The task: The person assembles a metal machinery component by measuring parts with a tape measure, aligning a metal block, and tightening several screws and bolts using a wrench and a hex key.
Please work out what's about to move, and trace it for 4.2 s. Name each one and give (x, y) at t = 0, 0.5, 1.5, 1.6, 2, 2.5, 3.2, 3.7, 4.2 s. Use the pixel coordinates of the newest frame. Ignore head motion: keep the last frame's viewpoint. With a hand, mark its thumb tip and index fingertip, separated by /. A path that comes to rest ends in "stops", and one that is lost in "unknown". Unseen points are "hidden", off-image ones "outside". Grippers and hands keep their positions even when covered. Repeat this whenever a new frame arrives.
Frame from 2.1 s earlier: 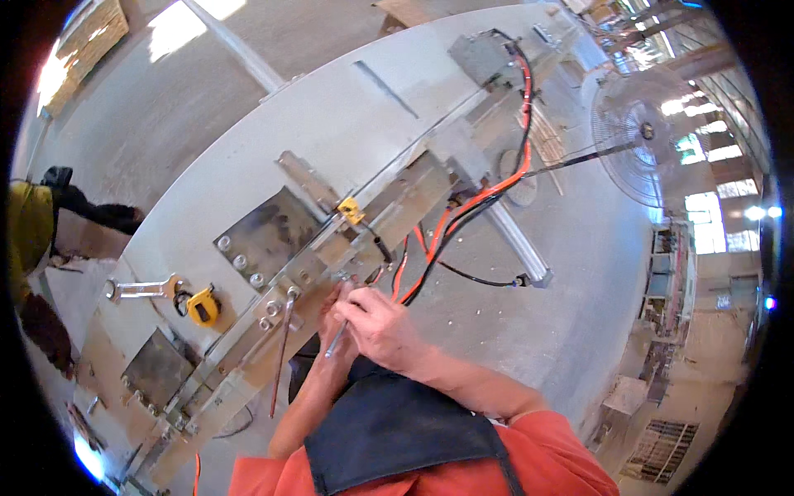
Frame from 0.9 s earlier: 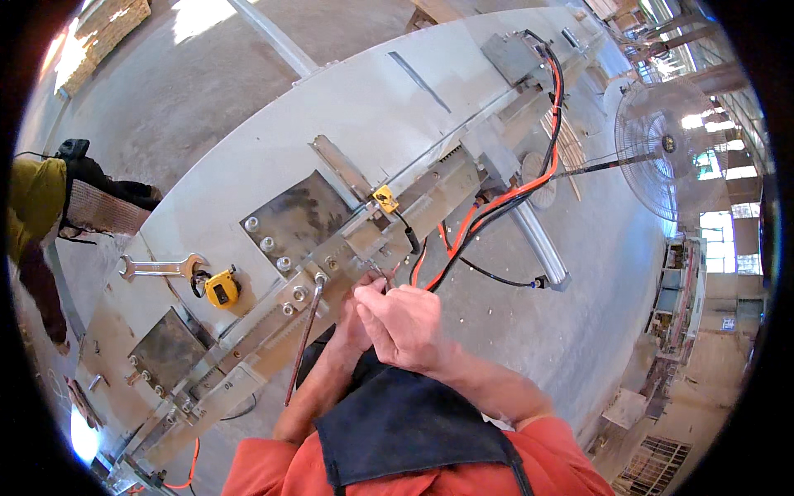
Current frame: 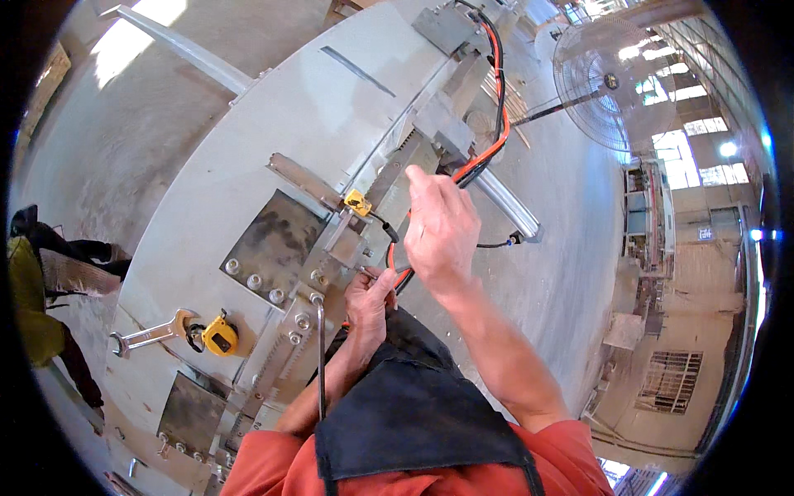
metal hex key: (403, 268) (410, 249) (442, 293) (427, 295) (171, 242) (210, 294) stops
small silver wrench: hidden hidden (170, 470) (170, 470) (167, 444) (175, 445) (436, 305) (399, 225) (365, 243)
left hand: (390, 269)/(385, 276) (386, 277)/(390, 280) (430, 351)/(418, 327) (410, 446)/(408, 413) (176, 463)/(161, 451) (175, 461)/(173, 457) (418, 318)/(430, 319) (344, 266)/(350, 258) (357, 268)/(354, 259)
right hand: (424, 199)/(417, 168) (420, 153)/(422, 142) (405, 253)/(393, 265) (387, 259)/(382, 265) (186, 233)/(190, 226) (179, 268)/(171, 250) (440, 278)/(424, 279) (424, 215)/(425, 202) (391, 228)/(395, 215)

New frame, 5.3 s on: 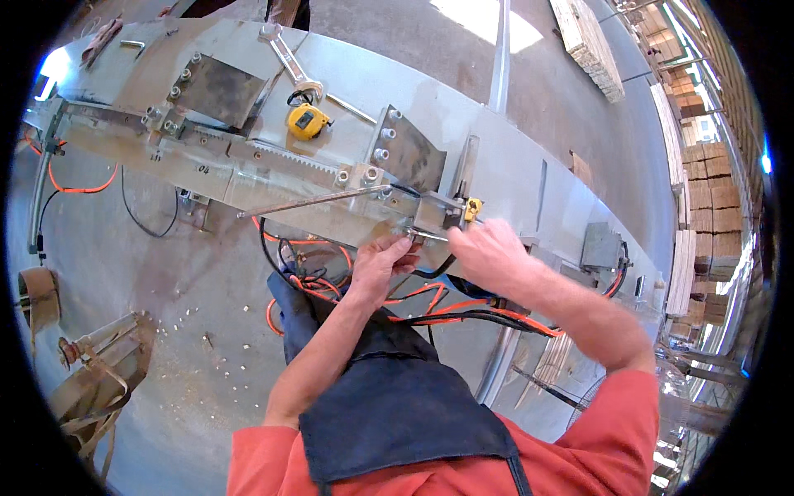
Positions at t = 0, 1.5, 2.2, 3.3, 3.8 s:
small silver wrench: (435, 237) (430, 233) (441, 241) (408, 232) (447, 246)
right hand: (461, 253)/(467, 250) (458, 245)/(461, 242) (464, 259)/(475, 256) (433, 243)/(438, 235) (475, 264)/(490, 266)

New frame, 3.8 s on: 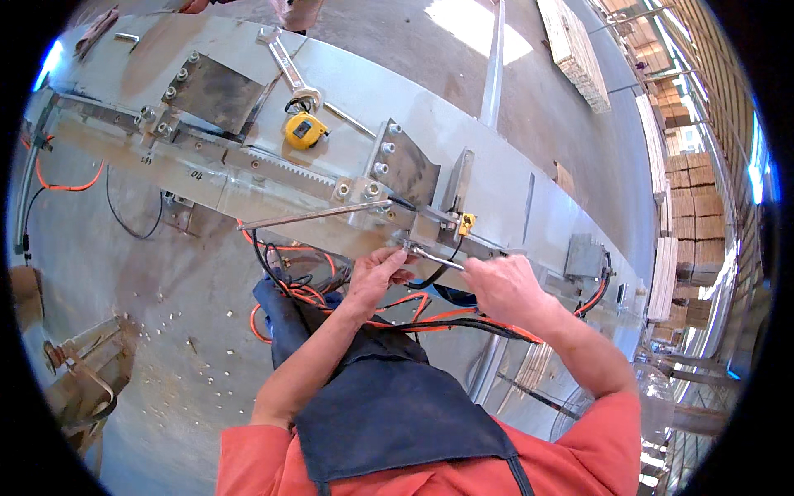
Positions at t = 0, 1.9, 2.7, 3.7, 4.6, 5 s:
small silver wrench: (442, 260) hidden hidden (431, 252) (464, 262) (433, 251)
left hand: (403, 253)/(411, 253) (403, 257)/(408, 261) (397, 257)/(398, 262) (415, 256)/(419, 256) stops
right hand: (471, 278)/(484, 281) (399, 253)/(397, 239) (421, 273)/(411, 279) (446, 253)/(443, 240) (490, 276)/(485, 265) (460, 259)/(455, 250)

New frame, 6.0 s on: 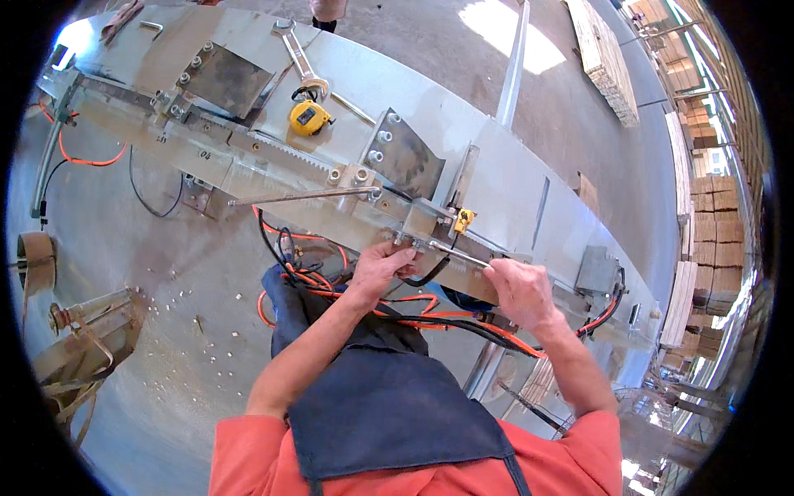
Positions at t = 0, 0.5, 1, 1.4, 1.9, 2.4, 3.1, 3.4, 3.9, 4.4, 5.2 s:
small silver wrench: (463, 255) (426, 243) (446, 261) (444, 255) (440, 256) (446, 259) (438, 267) (454, 274) (434, 249) stops
right hand: (486, 272)/(494, 272) (461, 259)/(463, 254) (470, 275)/(481, 279) (480, 272)/(487, 271) (463, 274)/(474, 273) (477, 282)/(483, 276) (453, 283)/(464, 284) (468, 290)/(479, 289) (473, 273)/(473, 264) (425, 261)/(428, 256) (465, 273)/(469, 267)

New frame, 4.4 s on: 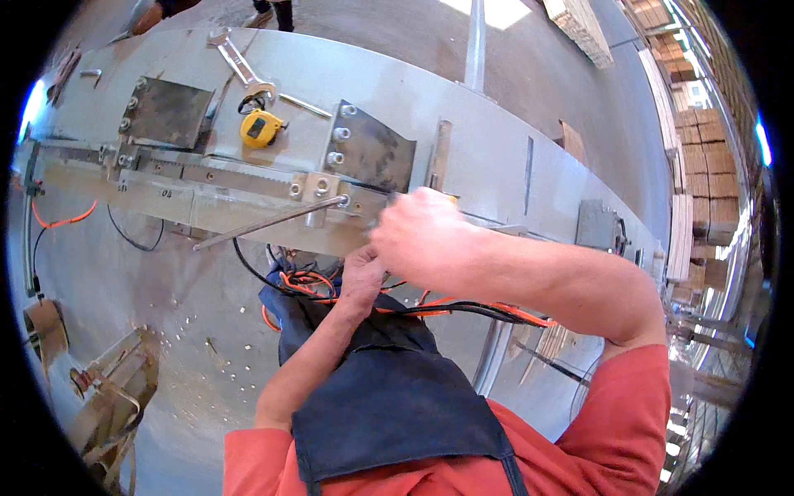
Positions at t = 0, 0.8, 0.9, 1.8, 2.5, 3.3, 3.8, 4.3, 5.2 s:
small silver wrench: (424, 244) (427, 244) (427, 242) (447, 257) (301, 75) (303, 7) (178, 319) (192, 325) (171, 264)
metal stop block with yellow sensor and cable: (171, 217) (171, 217) (171, 217) (171, 217) (171, 217) (171, 217) (171, 217) (171, 217) (172, 188)
left hand: (394, 250)/(397, 244) (399, 247)/(408, 248) (400, 246)/(410, 248) (428, 264)/(427, 267) (233, 276)/(247, 265) (222, 363)/(225, 358) (251, 409)/(253, 405) (179, 368)/(182, 371) (168, 202)/(168, 204)
right hand: (414, 260)/(416, 253) (460, 262)/(462, 255) (460, 263)/(464, 257) (455, 270)/(471, 266) (322, 96)/(318, 91) (301, 33)/(309, 29) (180, 335)/(187, 336) (184, 320)/(188, 326) (168, 268)/(169, 274)

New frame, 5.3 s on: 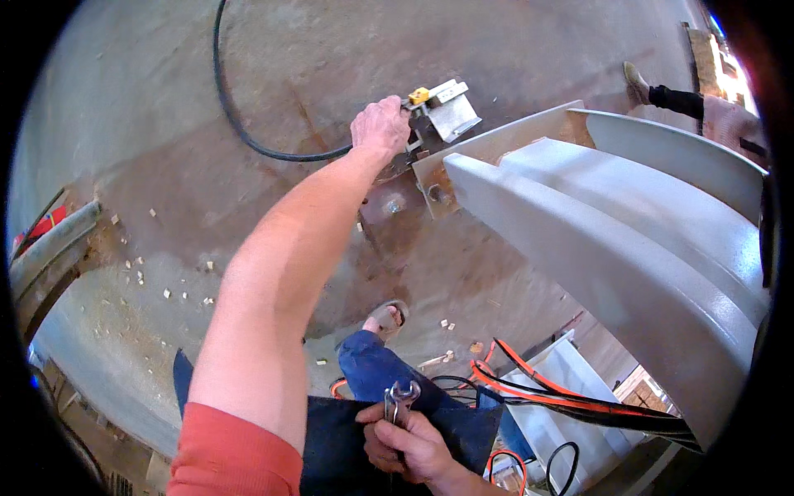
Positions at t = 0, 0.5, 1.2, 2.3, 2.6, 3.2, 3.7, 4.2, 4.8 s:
small silver wrench: (397, 415) (369, 413) (267, 403) hidden hidden hidden hidden hidden hidden
metal stop block with yellow sensor and cable: (439, 112) (302, 169) (171, 444) hidden hidden hidden hidden hidden hidden
left hand: (411, 115)/(398, 115) (315, 192)/(305, 197) (208, 476)/(199, 469) unknown
right hand: (382, 425)/(358, 417) (355, 393)/(344, 397) (219, 385)/(238, 389) unknown

